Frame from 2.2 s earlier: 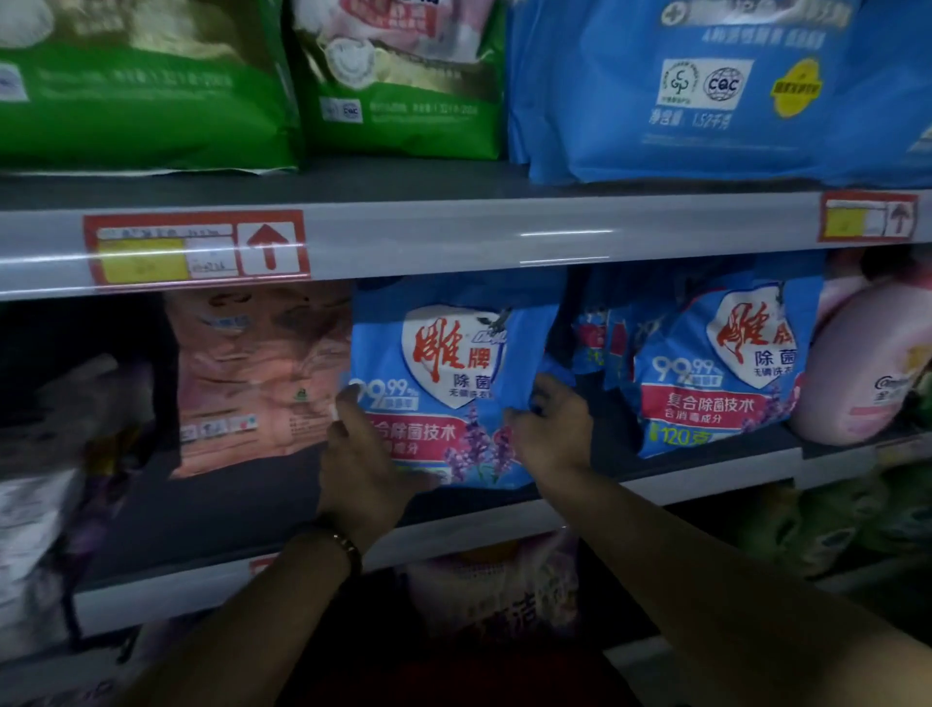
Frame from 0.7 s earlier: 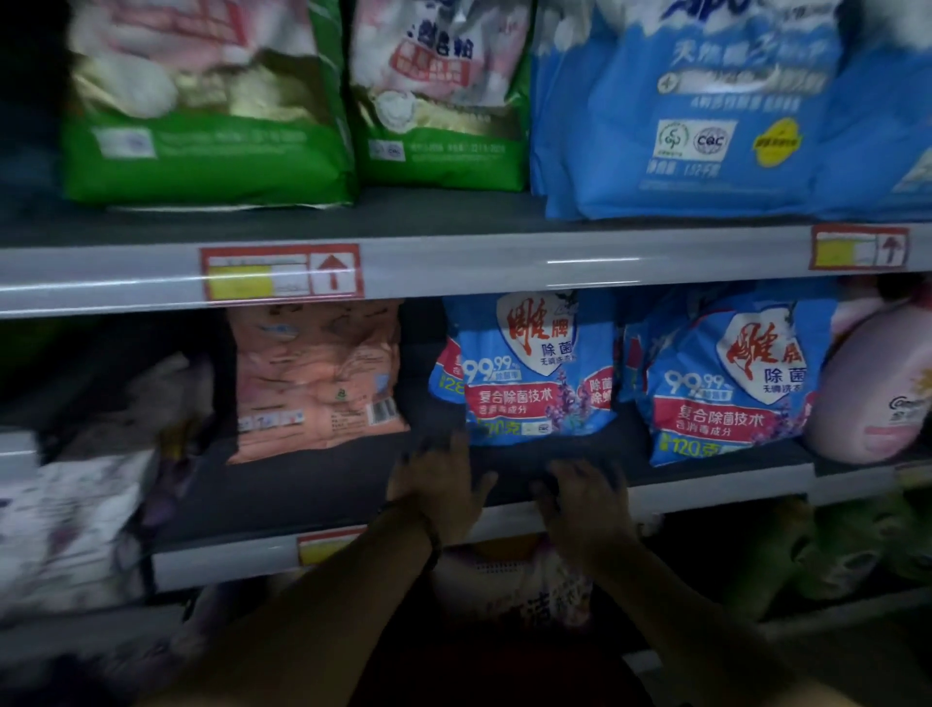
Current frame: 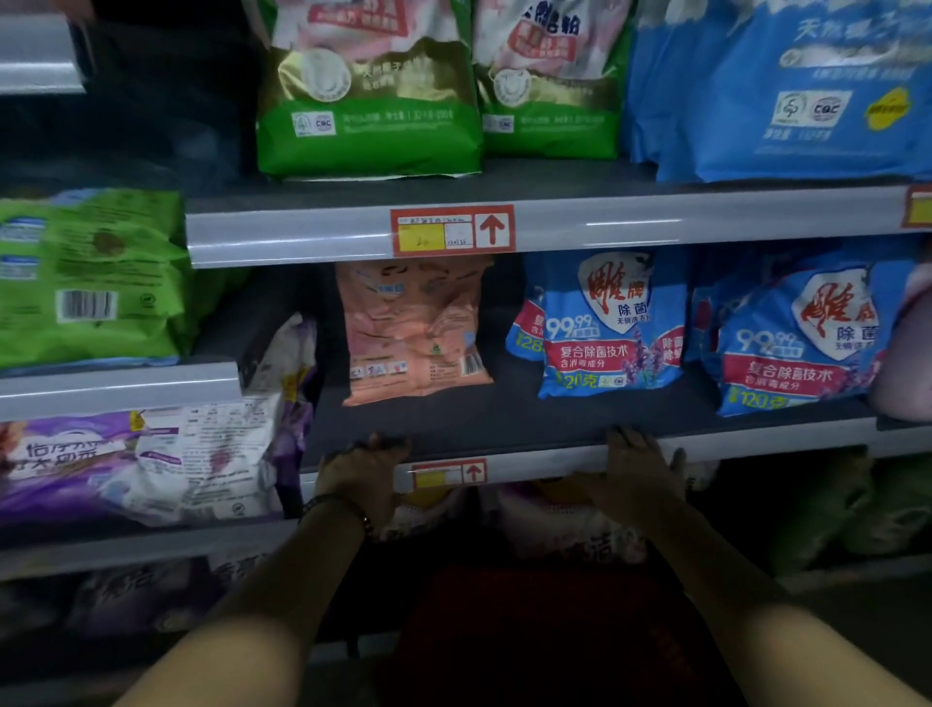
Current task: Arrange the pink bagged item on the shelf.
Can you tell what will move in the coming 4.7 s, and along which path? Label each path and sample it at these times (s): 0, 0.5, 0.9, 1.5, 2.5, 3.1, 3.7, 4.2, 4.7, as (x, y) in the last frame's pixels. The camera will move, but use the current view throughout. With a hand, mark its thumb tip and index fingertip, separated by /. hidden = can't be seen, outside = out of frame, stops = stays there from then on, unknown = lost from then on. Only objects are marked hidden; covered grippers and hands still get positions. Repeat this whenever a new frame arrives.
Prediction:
pink detergent bag: (414, 324) (408, 327) (411, 331) (473, 353) (416, 427) (426, 422) (422, 332) (410, 326) (407, 321)
left hand: (405, 496)/(410, 435) (405, 454)/(401, 441) unknown
right hand: (572, 466)/(609, 426) (451, 375)/(474, 369) (419, 353)/(458, 353) (475, 383)/(496, 391) (480, 429)/(510, 398) (487, 411)/(487, 405) (468, 399)/(484, 353) (424, 425)/(441, 367) (416, 421)/(437, 365)

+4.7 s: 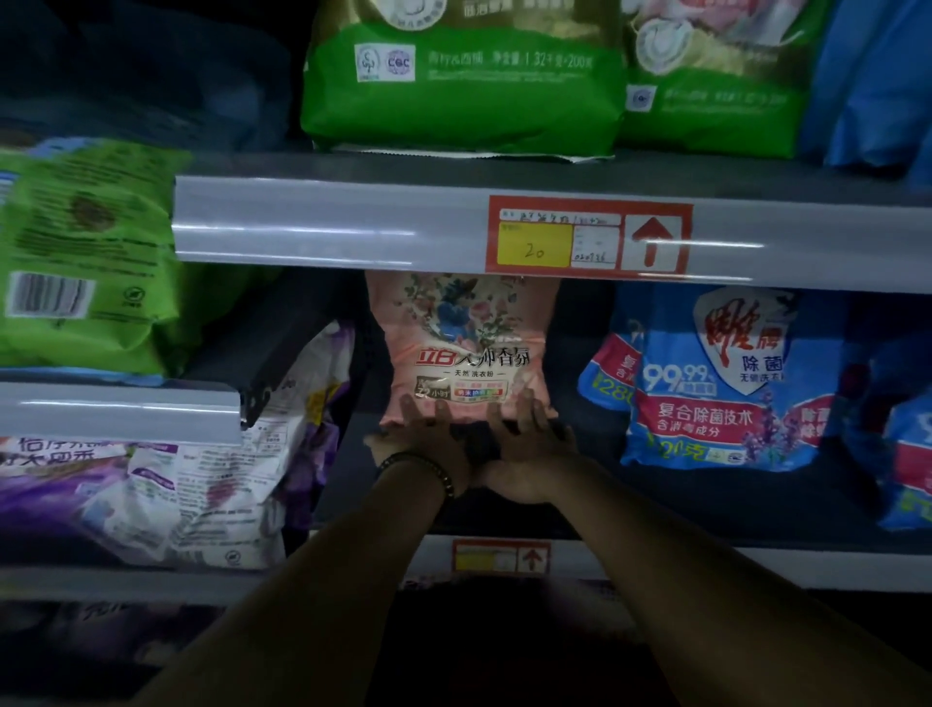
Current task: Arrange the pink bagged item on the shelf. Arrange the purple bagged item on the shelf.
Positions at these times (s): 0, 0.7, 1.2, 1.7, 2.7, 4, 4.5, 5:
purple and white detergent bag: (197, 496) (197, 496) (197, 496) (197, 496) (192, 473) (42, 520) outside (200, 484)
left hand: (472, 449)/(439, 396) (352, 674)/(362, 673) outside outside (191, 585)/(172, 510) (19, 579)/outside outside (124, 556)/(68, 545)
right hand: (463, 476)/(493, 403) (547, 660)/(545, 675) outside unknown

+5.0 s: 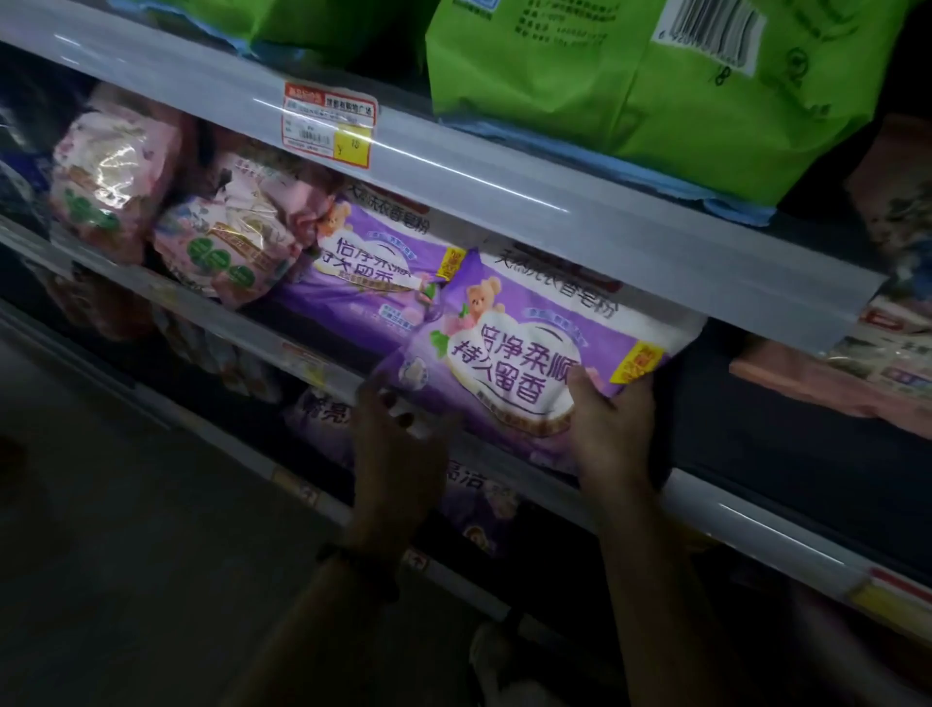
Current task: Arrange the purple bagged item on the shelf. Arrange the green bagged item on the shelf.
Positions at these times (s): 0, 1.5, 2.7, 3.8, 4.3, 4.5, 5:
green detergent bag: (663, 73) (663, 73) outside outside (694, 9) (680, 67) outside
left hand: (461, 404)/(402, 367) (493, 479)/(481, 392) (766, 240)/outside unknown
right hand: (570, 367)/(592, 345) (492, 498)/(523, 409) (780, 20)/(771, 68) unknown

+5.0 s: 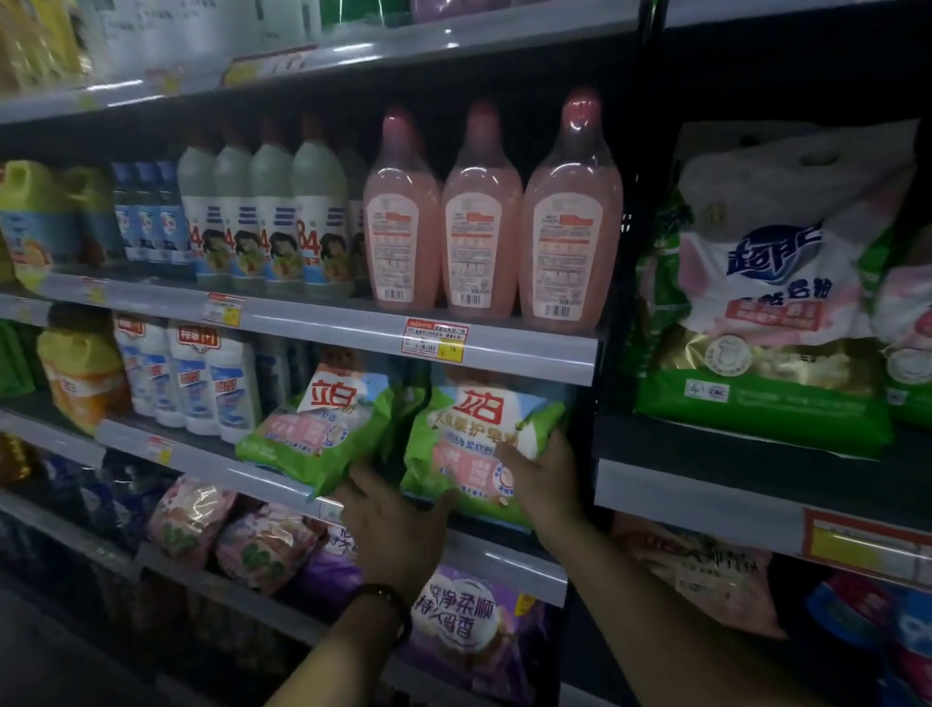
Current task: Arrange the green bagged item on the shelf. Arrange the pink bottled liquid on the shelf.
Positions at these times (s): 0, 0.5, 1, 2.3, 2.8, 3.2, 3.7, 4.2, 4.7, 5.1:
green detergent bag: (481, 445) (481, 448) (482, 446) (493, 462) stops
green detergent bag: (320, 423) (320, 423) (320, 423) (329, 410) (314, 404) (326, 409) stops
pink liquid bottle: (569, 233) (569, 233) (569, 233) (569, 233) (569, 233) (569, 233) (568, 229) (585, 216) (571, 232) (576, 228)
left hand: (463, 502)/(388, 471) (464, 526)/(422, 471) (447, 549)/(419, 488) (339, 473)/(313, 430) (363, 442)/(361, 430) (465, 368)/(455, 315) (540, 351)/(509, 294) (532, 360)/(553, 261) (518, 371)/(541, 277) (520, 345)/(511, 302)
right hand: (491, 441)/(510, 428) (487, 476)/(524, 465) (480, 499)/(539, 476) (374, 383)/(385, 388) (356, 408)/(363, 405) (495, 341)/(490, 343) (569, 275)/(607, 242) (549, 262)/(603, 255) (557, 262)/(596, 250) (515, 251)/(612, 255)

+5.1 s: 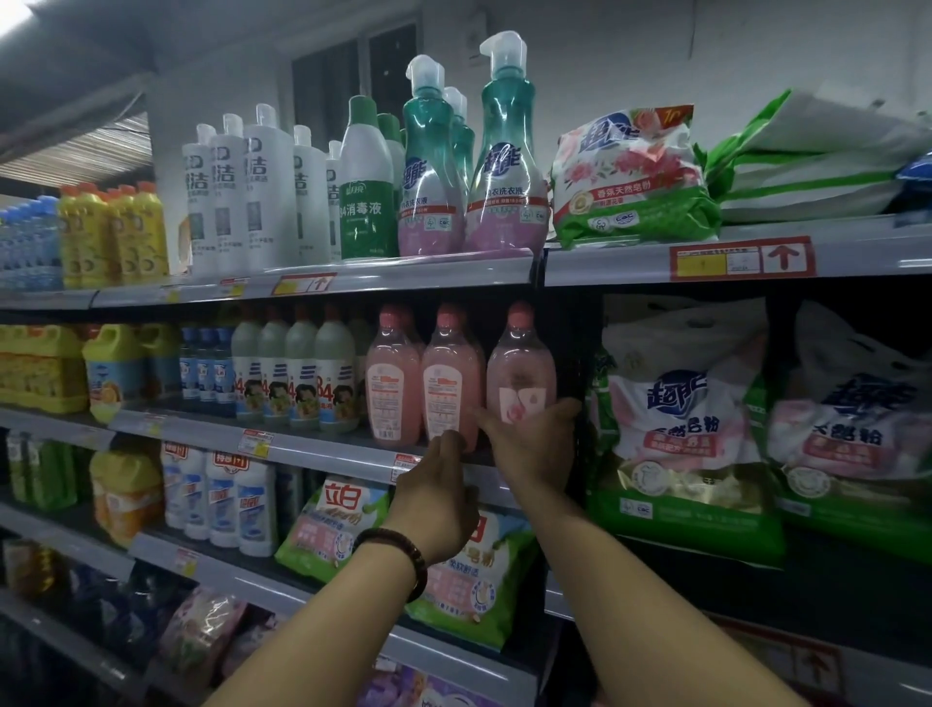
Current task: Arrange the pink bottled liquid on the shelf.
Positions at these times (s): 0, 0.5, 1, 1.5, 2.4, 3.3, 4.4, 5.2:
left hand: (474, 479)/(467, 446) (469, 426)/(415, 396) (485, 415)/(432, 399) (471, 423)/(427, 399) (458, 432)/(428, 396) (429, 420)/(369, 391) (418, 420)/(361, 371) (416, 402)/(356, 386)
right hand: (470, 407)/(545, 404) (491, 396)/(557, 400) (491, 398)/(555, 398) (491, 399)/(557, 397) (491, 424)/(548, 401) (483, 416)/(534, 407) stops

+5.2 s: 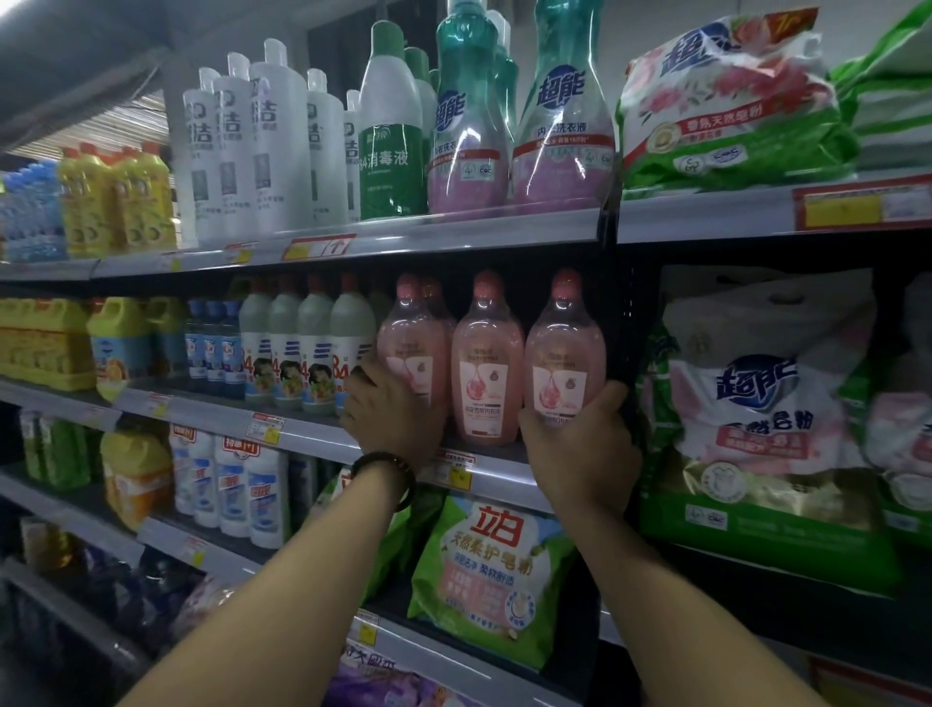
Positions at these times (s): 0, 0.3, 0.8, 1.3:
pink liquid bottle: (564, 361) (564, 362) (564, 362) (544, 365)
pink liquid bottle: (486, 364) (486, 364) (487, 361) (466, 361)
left hand: (446, 387)/(377, 367) (453, 401)/(389, 362) (511, 418)/(461, 378) (495, 416)/(437, 372)
right hand: (525, 405)/(590, 398) (525, 404)/(592, 396) (530, 407)/(590, 400) (506, 409)/(569, 399)

